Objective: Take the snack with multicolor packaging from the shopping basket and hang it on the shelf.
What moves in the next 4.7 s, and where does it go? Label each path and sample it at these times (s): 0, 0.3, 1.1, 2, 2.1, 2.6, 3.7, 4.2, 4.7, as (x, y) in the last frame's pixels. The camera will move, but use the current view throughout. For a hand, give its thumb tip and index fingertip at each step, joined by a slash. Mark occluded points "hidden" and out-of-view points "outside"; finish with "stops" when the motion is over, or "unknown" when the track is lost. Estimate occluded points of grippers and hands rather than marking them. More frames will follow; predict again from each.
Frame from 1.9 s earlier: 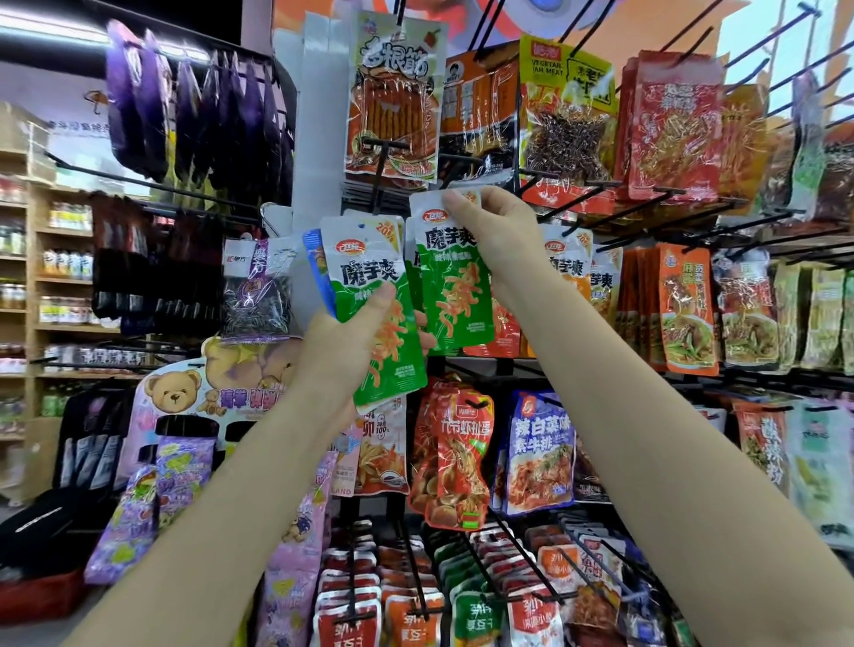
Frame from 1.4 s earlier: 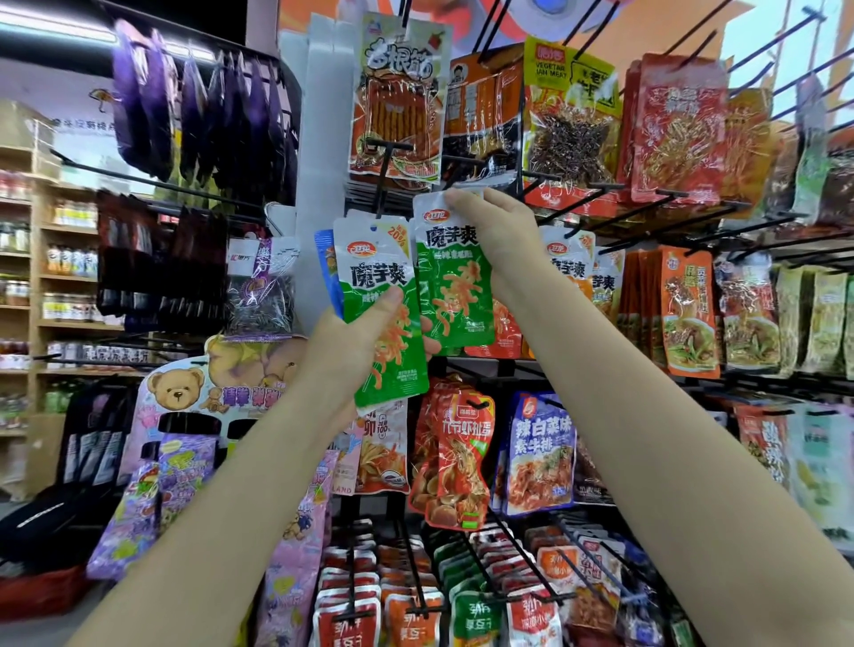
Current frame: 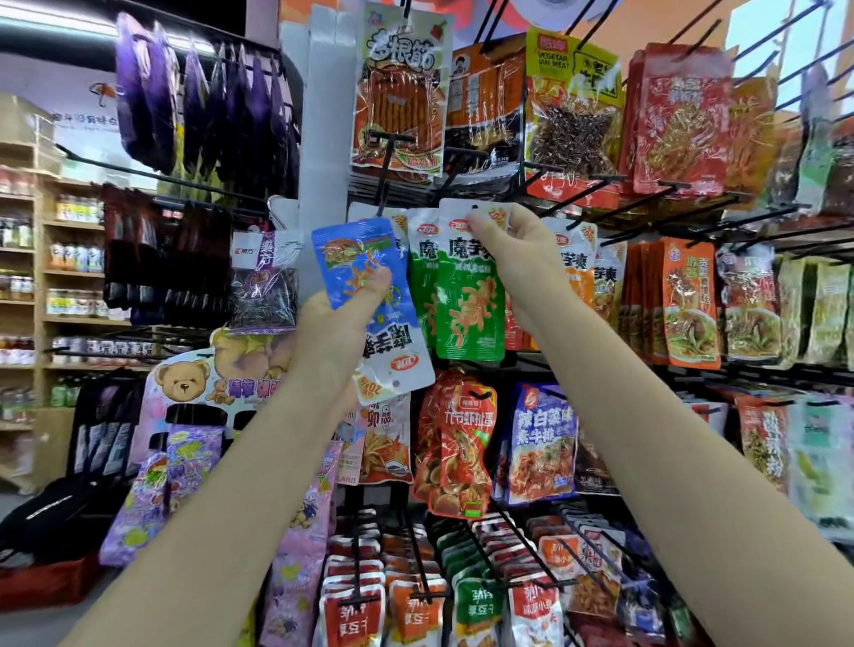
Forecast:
green and white snack packet: (471, 280) (468, 266) (449, 267) (436, 307) stops
blue and white snack packet: (372, 310) (376, 309) (380, 319) (470, 274) (479, 265) (433, 299) (387, 257) (381, 263) (386, 276)
left hand: (387, 270)/(387, 279) (394, 273)/(398, 275) (398, 282)/(402, 287) (455, 310)/(447, 296) (427, 278)/(420, 283) (437, 234)/(434, 236) (382, 177)/(386, 196) (380, 180)/(383, 189) (378, 279)/(371, 222)
right hand: (467, 216)/(467, 233) (455, 187)/(475, 215) (458, 183)/(451, 192) (511, 230)/(521, 242) (539, 240)/(551, 237) (455, 220)/(458, 230) (386, 167)/(385, 186) (395, 178)/(395, 203) (382, 284)/(399, 214)

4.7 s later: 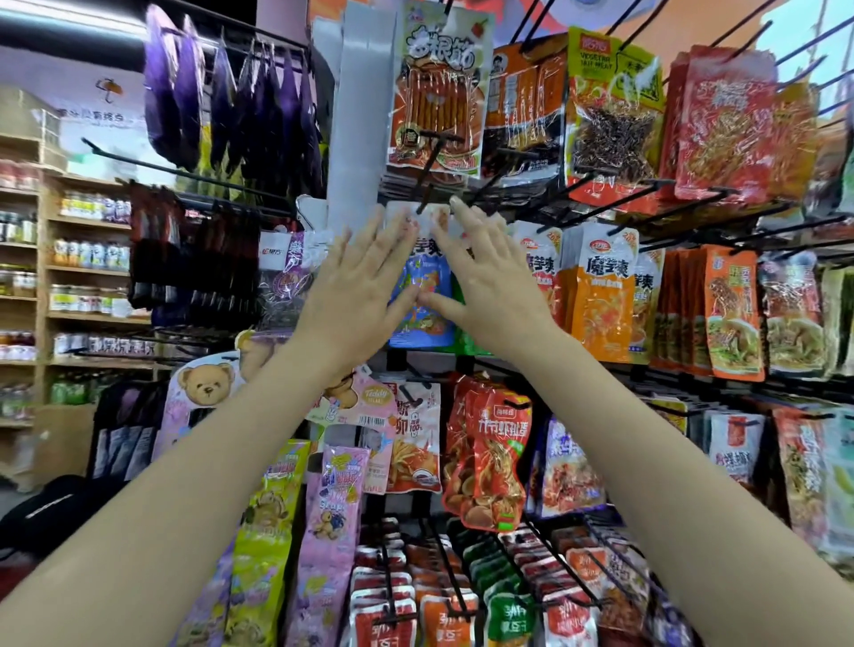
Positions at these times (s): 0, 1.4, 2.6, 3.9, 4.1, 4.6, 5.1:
left hand: (417, 284)/(408, 224) outside outside outside outside outside outside
right hand: (420, 288)/(438, 217) outside outside outside outside outside outside

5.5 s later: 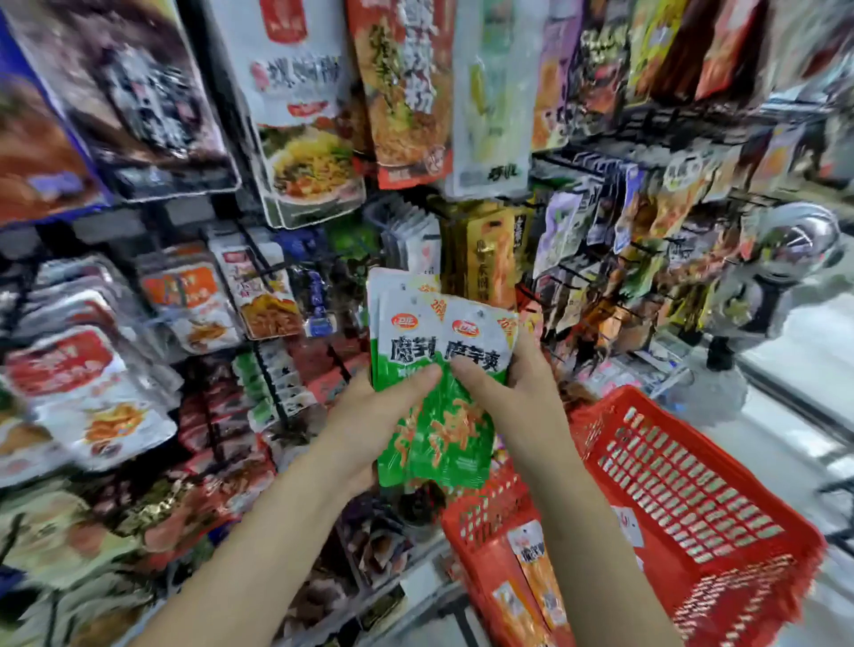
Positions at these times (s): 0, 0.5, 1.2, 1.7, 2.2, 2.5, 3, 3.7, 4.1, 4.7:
green and white snack packet: (463, 394) outside hidden hidden hidden hidden hidden hidden hidden hidden

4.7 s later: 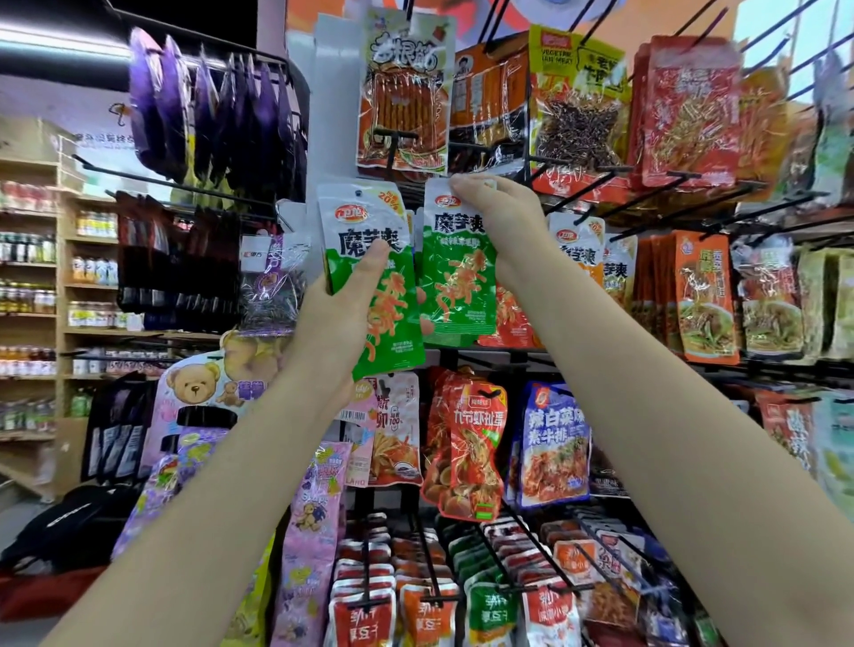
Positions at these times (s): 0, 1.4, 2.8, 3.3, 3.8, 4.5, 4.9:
green and white snack packet: (459, 257) (452, 277) (420, 272) hidden hidden hidden hidden
green and white snack packet: (374, 279) (380, 296) (462, 266) (450, 269) stops
gold and white snack packet: hidden hidden (373, 285) (427, 303) (472, 294) (701, 286) (762, 283)
orange and white snack packet: hidden hidden hidden (366, 249) (398, 249) (517, 279) (601, 281)
left hand: (396, 218)/(388, 248) (401, 262)/(402, 276) (384, 255)/(409, 283) (437, 278)/(423, 281) (465, 276)/(456, 276) (521, 260)/(525, 271) (604, 271)/(613, 281)
right hand: (448, 179)/(446, 187) (460, 231)/(460, 246) (464, 185)/(473, 207) (421, 254)/(425, 256) (459, 220)/(456, 258) (599, 221)/(600, 215) (675, 214)/(665, 230)

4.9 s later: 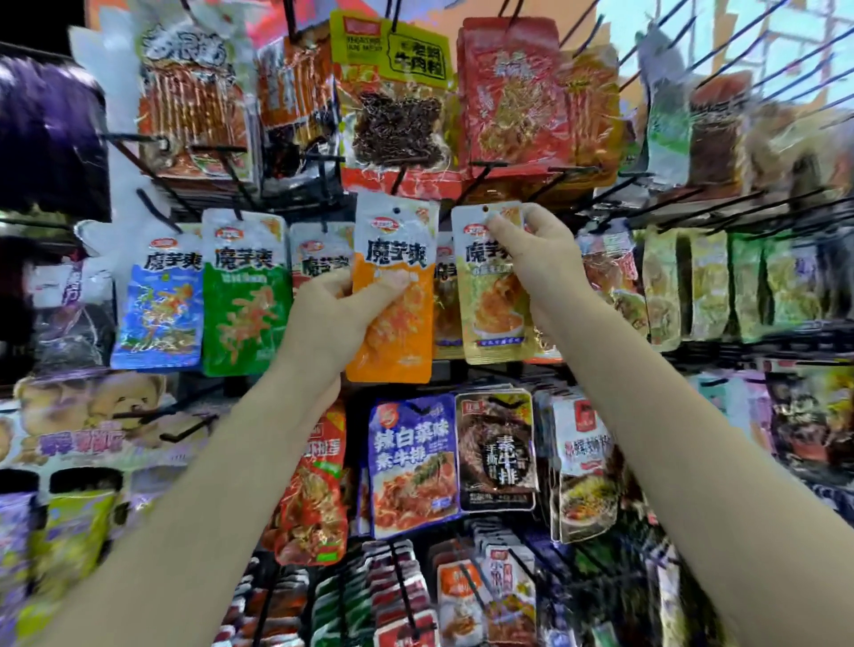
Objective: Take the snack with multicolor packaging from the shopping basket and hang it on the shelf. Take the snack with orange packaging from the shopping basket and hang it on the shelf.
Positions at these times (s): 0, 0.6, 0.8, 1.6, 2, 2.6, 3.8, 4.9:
gold and white snack packet: (491, 283) (504, 282) (503, 276) (476, 278) (462, 300) (462, 300) (462, 300) hidden
orange and white snack packet: (394, 288) (401, 297) (404, 297) (400, 300) (398, 295) (409, 277) (397, 288) hidden
left hand: (404, 276)/(408, 287) (411, 282)/(414, 293) (413, 281)/(416, 294) (409, 288)/(412, 297) (408, 283)/(411, 292) (415, 289)/(386, 203) (391, 316)/(374, 244) outside
right hand: (485, 206)/(484, 223) (480, 209)/(481, 218) (479, 201)/(479, 211) (485, 216)/(484, 202) (472, 203)/(469, 222) (418, 206)/(414, 215) (410, 305)/(423, 251) outside

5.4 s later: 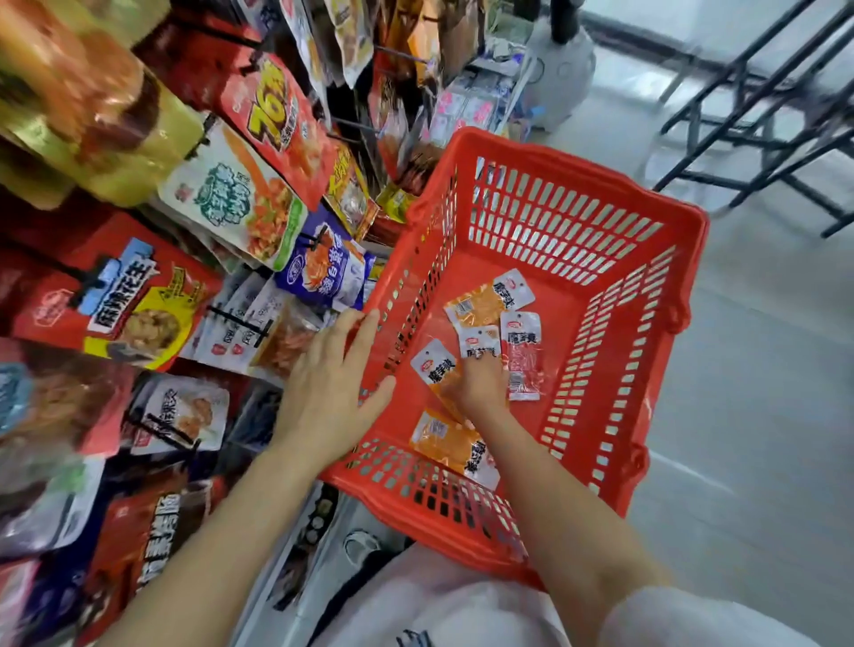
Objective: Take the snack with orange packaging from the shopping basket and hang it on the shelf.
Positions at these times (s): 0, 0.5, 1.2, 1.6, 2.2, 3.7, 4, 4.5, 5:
orange and white snack packet: (456, 450) (456, 450) (456, 450) (456, 450) (456, 450) (442, 338) (378, 163) hidden hidden
bunch of orange and red snack packets: (454, 378) (466, 360) (492, 345) (471, 306) (451, 309) (460, 419) (378, 373) hidden hidden
left hand: (390, 372)/(367, 306) (391, 349)/(370, 294) (405, 333)/(387, 271) (404, 332)/(388, 273) (404, 337)/(387, 273) (398, 368)/(365, 310) (383, 213)/(440, 228) unknown
right hand: (441, 383)/(461, 378) (456, 371)/(491, 354) (488, 340)/(517, 324) (467, 301)/(502, 287) (445, 303)/(456, 297) (440, 349)/(442, 313) (365, 170)/(412, 99) unknown

